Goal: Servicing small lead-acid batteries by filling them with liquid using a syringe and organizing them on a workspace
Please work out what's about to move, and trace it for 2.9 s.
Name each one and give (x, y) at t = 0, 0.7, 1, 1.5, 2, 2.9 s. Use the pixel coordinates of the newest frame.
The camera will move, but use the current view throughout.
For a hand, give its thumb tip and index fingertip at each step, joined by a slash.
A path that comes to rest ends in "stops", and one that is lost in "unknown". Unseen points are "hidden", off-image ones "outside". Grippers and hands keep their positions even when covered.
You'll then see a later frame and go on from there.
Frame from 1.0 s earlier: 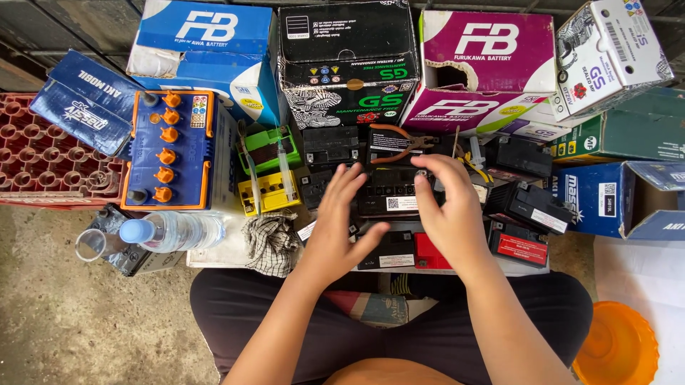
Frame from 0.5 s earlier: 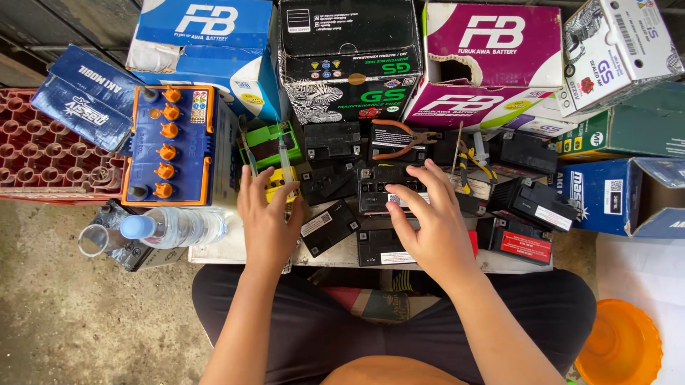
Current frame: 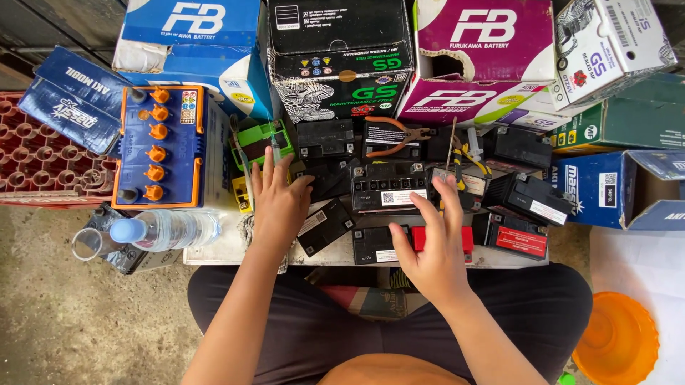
left hand: (310, 190)/(310, 180) (365, 209)/(369, 199) (393, 190)/(396, 184) (393, 188)/(401, 180) (391, 187)/(401, 179) (392, 191)/(395, 180)
right hand: (394, 224)/(412, 195) (416, 236)/(419, 225) (416, 225)/(420, 208) (422, 232)/(431, 213) (419, 245)/(426, 225) (428, 236)/(432, 217)

